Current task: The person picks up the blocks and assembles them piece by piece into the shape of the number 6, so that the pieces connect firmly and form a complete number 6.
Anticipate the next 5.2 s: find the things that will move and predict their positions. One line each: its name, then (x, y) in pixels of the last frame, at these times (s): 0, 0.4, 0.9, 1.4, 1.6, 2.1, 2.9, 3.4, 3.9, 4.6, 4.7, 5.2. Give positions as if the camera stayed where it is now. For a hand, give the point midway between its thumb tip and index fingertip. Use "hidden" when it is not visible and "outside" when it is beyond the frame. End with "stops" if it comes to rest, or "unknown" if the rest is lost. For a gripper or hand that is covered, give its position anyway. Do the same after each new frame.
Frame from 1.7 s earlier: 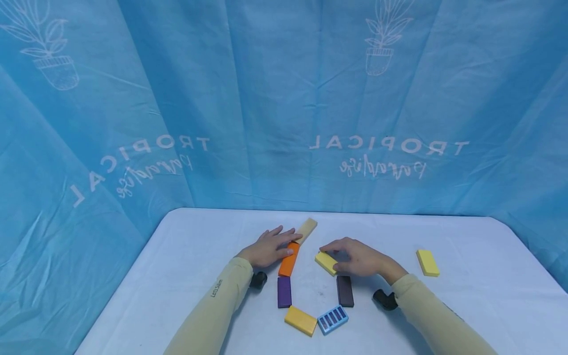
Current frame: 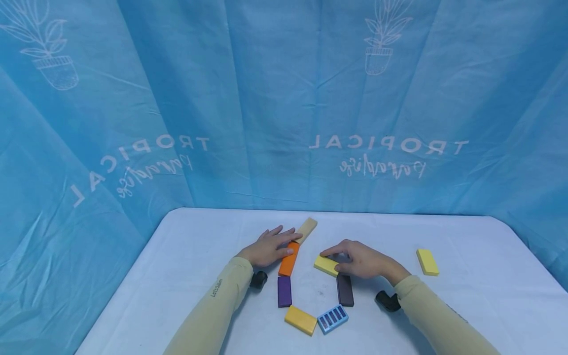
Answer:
right hand: (322, 260) (325, 259) (345, 256) (370, 252) (378, 248) (393, 244) (410, 241) (415, 250) (415, 257) (417, 258) (417, 258) (413, 255)

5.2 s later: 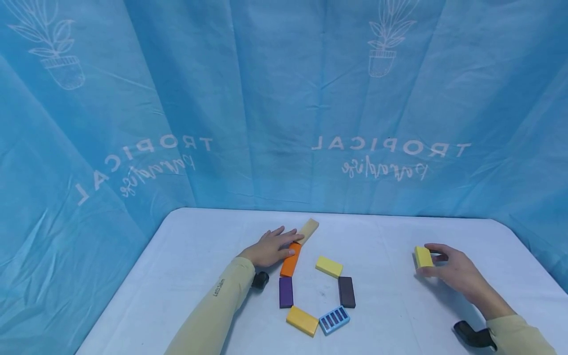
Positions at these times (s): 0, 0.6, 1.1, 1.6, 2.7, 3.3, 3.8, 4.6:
yellow block: (424, 258) (417, 258) (399, 260) (390, 261) (357, 265) (338, 269) (329, 270) (316, 269)
right hand: (414, 256) (406, 254) (389, 257) (379, 260) (346, 264) (329, 269) (318, 269) (302, 267)

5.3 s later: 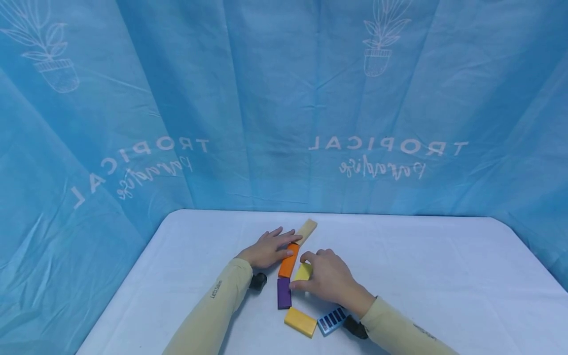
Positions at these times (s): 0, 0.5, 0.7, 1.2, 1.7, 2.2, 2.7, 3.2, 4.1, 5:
right hand: (289, 273) (289, 278) (291, 280) (293, 286) (292, 282) (293, 279) (296, 274) (316, 257) (321, 266) unknown

